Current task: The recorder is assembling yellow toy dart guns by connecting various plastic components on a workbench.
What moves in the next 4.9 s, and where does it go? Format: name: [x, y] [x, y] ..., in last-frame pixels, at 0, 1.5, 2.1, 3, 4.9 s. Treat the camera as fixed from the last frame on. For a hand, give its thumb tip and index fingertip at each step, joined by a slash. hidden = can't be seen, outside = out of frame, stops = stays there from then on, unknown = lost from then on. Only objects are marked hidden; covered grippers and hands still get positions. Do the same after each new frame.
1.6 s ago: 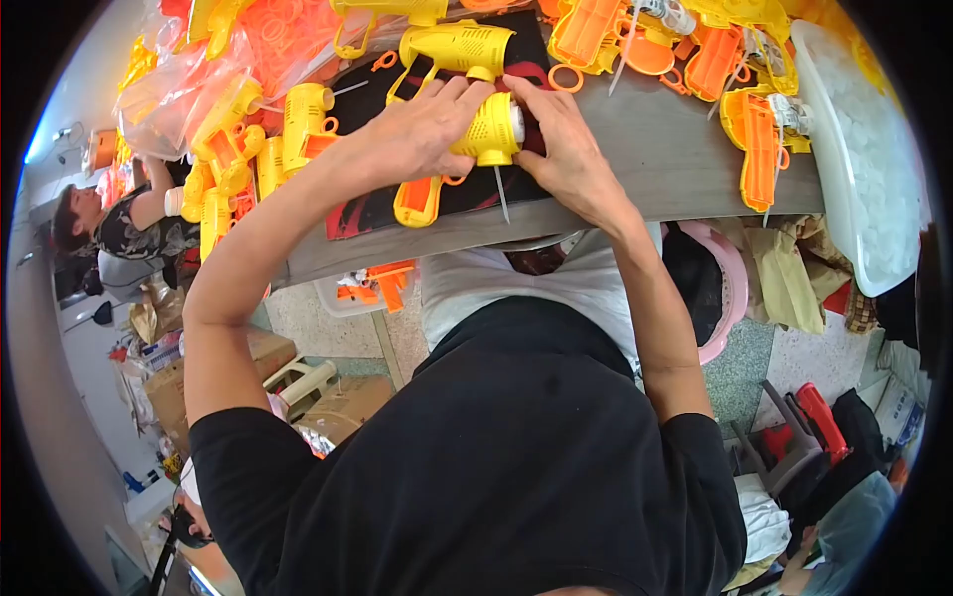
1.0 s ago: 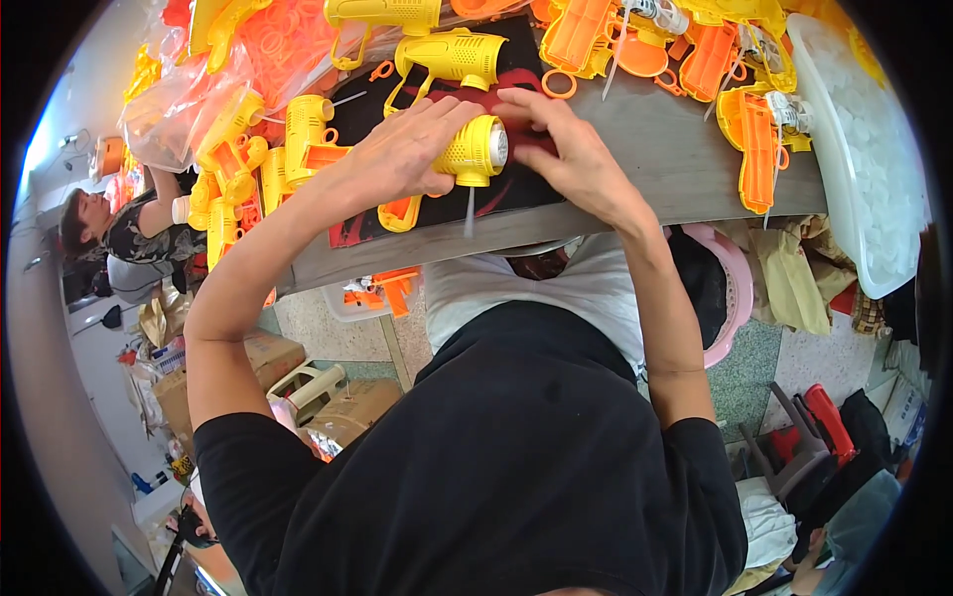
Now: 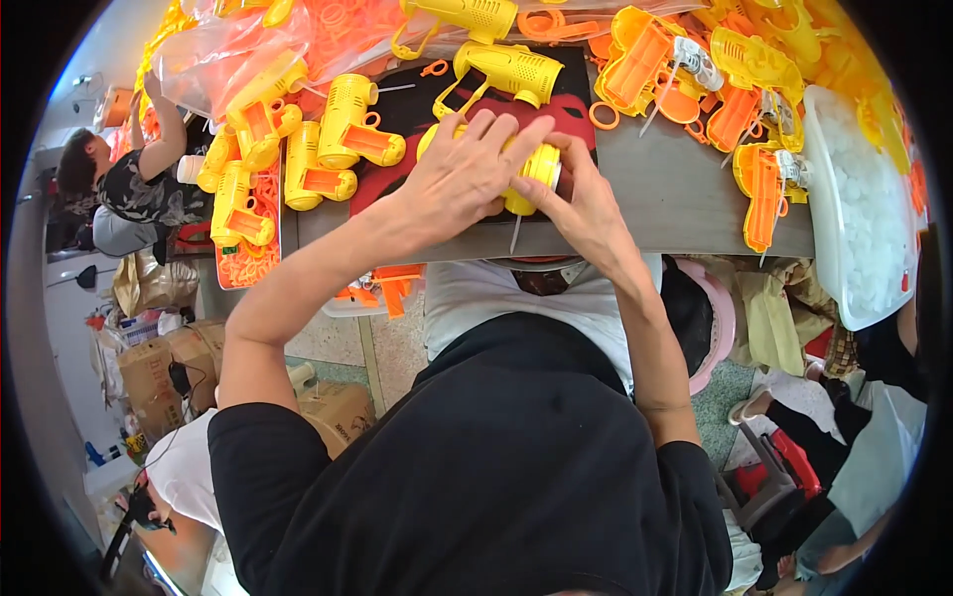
yellow toy gun with orange grip: [506, 167] [451, 114] [438, 150] [473, 143] [521, 136]
left hand: [492, 199]/[545, 122] [450, 136]/[437, 74] [423, 170]/[408, 86] [453, 187]/[462, 69] [496, 180]/[496, 89]
right hand: [517, 184]/[538, 140] [550, 206]/[570, 127] [538, 196]/[539, 139] [545, 208]/[566, 163] [529, 184]/[563, 79]

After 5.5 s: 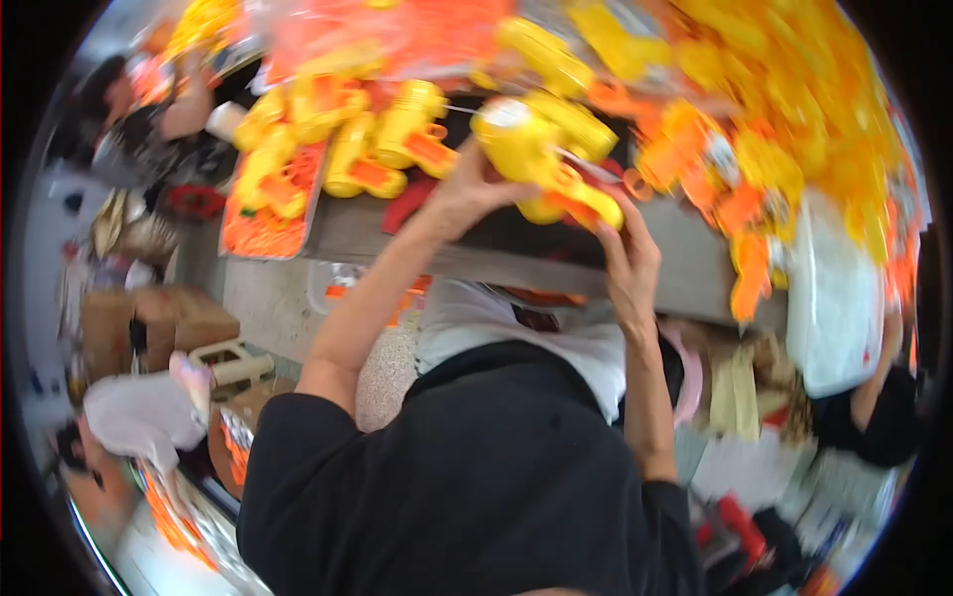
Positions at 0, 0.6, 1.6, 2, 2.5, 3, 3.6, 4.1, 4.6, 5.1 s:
yellow toy gun with orange grip: [536, 161] [395, 78] [444, 85] stops
yellow toy gun body with orange grip and white mechanism: [679, 149] [679, 149] [673, 138] [555, 183] [556, 200] [536, 192] [544, 189] stops
small translucent white cap: hidden hidden hidden hidden hidden [754, 210] [612, 229] [609, 239] [605, 249] [579, 247]
left hand: [541, 192]/[532, 135] [403, 90]/[402, 48] [641, 96]/[643, 90] [509, 147]/[517, 141] [500, 213]/[519, 197] [510, 263]/[524, 259] [582, 225]/[584, 211] [588, 234]/[591, 224] [584, 256]/[597, 236] [568, 260]/[588, 235]
right hand: [604, 226]/[607, 194] [602, 215]/[599, 197] [614, 222]/[613, 207] [804, 279]/[808, 268] [815, 211]/[818, 207] [760, 218]/[756, 198] [631, 228]/[604, 206] [632, 227]/[601, 230] [621, 233]/[596, 248] [575, 259]/[586, 249]

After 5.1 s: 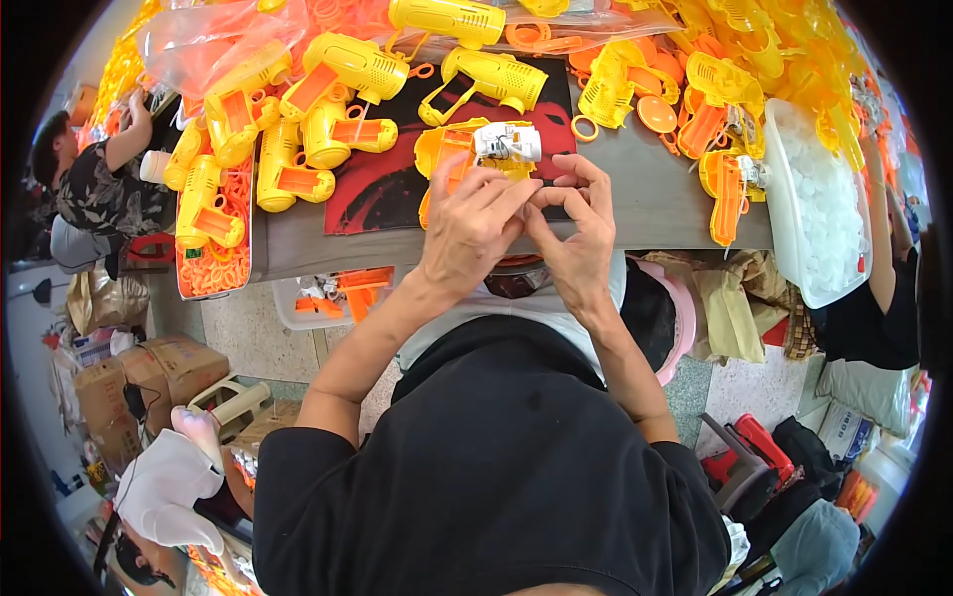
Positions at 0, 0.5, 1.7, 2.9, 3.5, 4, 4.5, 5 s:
yellow toy gun body with orange grip and white mechanism: [474, 149] [474, 157] [477, 151] [476, 147] [476, 165] [469, 172] stops
yellow gun shell half: [610, 83] [610, 83] [610, 83] [613, 75] [565, 62] [499, 143] [494, 148] [497, 153]
small translucent white cap: [529, 201] [486, 191] [519, 172] [510, 174] hidden hidden hidden hidden
left hand: [520, 218]/[534, 187] [478, 217]/[492, 179] [494, 183]/[518, 173] [482, 196]/[496, 153] [556, 98]/[565, 6] [490, 171]/[508, 115] [480, 172]/[506, 117] [467, 176]/[504, 124]
right hand: [527, 215]/[536, 202] [532, 148]/[541, 129] [500, 142]/[506, 118] [620, 130]/[610, 110] [639, 95]/[619, 75] [537, 173]/[538, 107] [527, 176]/[528, 110] [527, 179]/[527, 113]

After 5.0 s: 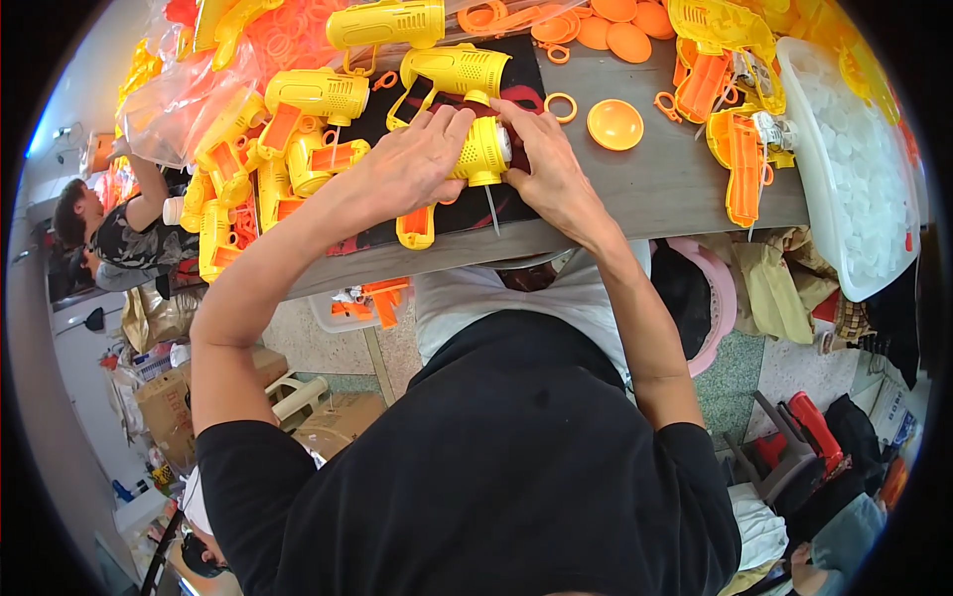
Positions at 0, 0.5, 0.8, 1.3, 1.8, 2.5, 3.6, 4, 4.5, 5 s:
yellow toy gun body with orange grip and white mechanism: [441, 179] [440, 175] [441, 177] [441, 180] [438, 181] [447, 186] [451, 158] [455, 158] [445, 167] [419, 183]
yellow gun shell half: [472, 150] [468, 150] [471, 153] [475, 155] [473, 156] [459, 169] [461, 159] [465, 158] [452, 163] [431, 178]
left hand: [447, 180]/[471, 120] [453, 177]/[480, 112] [449, 181]/[483, 115] [447, 190]/[492, 117] [447, 188]/[483, 114] [449, 189]/[429, 95] [433, 171]/[400, 130] [434, 167]/[399, 113] [457, 181]/[440, 110] [441, 202]/[411, 118]
right hand: [511, 172]/[493, 103] [511, 172]/[496, 105] [513, 130]/[505, 113] [509, 133]/[506, 125] [504, 133]/[505, 128] [504, 205]/[521, 135] [497, 191]/[519, 136] [496, 191]/[519, 139] [478, 193]/[499, 111] [477, 160]/[465, 126]

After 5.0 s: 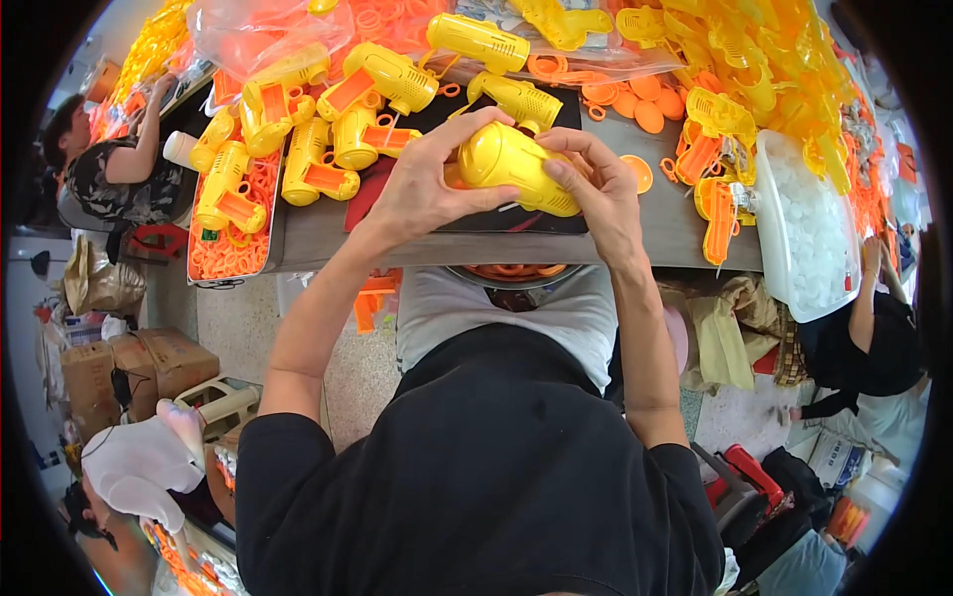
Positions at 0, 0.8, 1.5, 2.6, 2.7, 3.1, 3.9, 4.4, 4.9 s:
yellow toy gun body with orange grip and white mechanism: [509, 170] [528, 129] [468, 93] [483, 116] [481, 116] [377, 60] [392, 104] stops
yellow gun shell half: [517, 170] [530, 130] [456, 98] [475, 124] [474, 124] [376, 52] [394, 100] stops
yellow toy gun body with orange grip and white mechanism: [721, 212] [721, 212] [721, 212] [721, 212] [721, 212] [721, 212] [721, 212] [717, 222] [515, 184]
left hand: [509, 194]/[506, 120] [509, 169]/[518, 84] [477, 125]/[466, 61] [474, 150]/[464, 53] [478, 150]/[465, 58] [386, 55]/[353, 15] [436, 130]/[450, 106] [656, 216]/[662, 195] [490, 162]/[501, 152]
right hand: [548, 170]/[543, 142] [549, 156]/[560, 77] [541, 148]/[548, 103] [544, 178]/[554, 130] [547, 178]/[555, 135] [557, 183]/[542, 167] [686, 247]/[711, 233] [690, 265]/[731, 246] [683, 240]/[700, 214]

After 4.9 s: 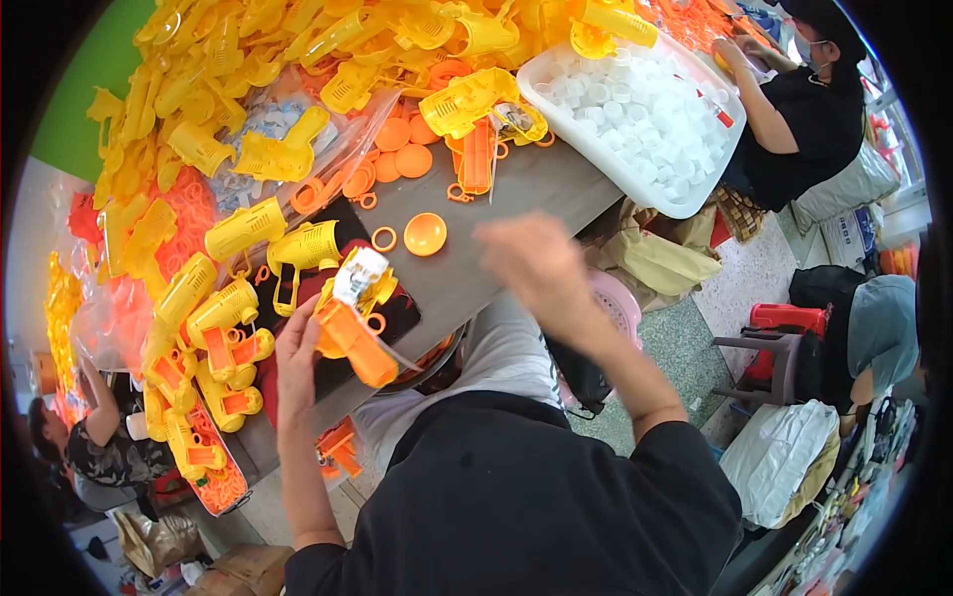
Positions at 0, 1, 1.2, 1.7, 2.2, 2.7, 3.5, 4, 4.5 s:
yellow toy gun body with orange grip and white mechanism: [353, 310] [334, 307] [322, 314] [321, 310] [322, 308] [328, 307] [334, 309] [331, 296] [330, 296]
small translucent white cap: hidden hidden [459, 179] [387, 275] [388, 292] [385, 328] [351, 334] [367, 300] [367, 299]
left hand: [317, 317]/[324, 297] [377, 377]/[379, 366] [370, 345]/[367, 336] [362, 308]/[355, 299] [375, 311]/[366, 303] [393, 339]/[377, 317] [354, 350]/[344, 324] [363, 314]/[363, 294] [359, 317]/[367, 298]
right hand: [495, 258]/[491, 224] [579, 63]/[585, 55] [472, 177]/[458, 161] [398, 269]/[380, 258] [398, 280]/[379, 276] [389, 325]/[391, 318] [347, 284]/[347, 253] stops

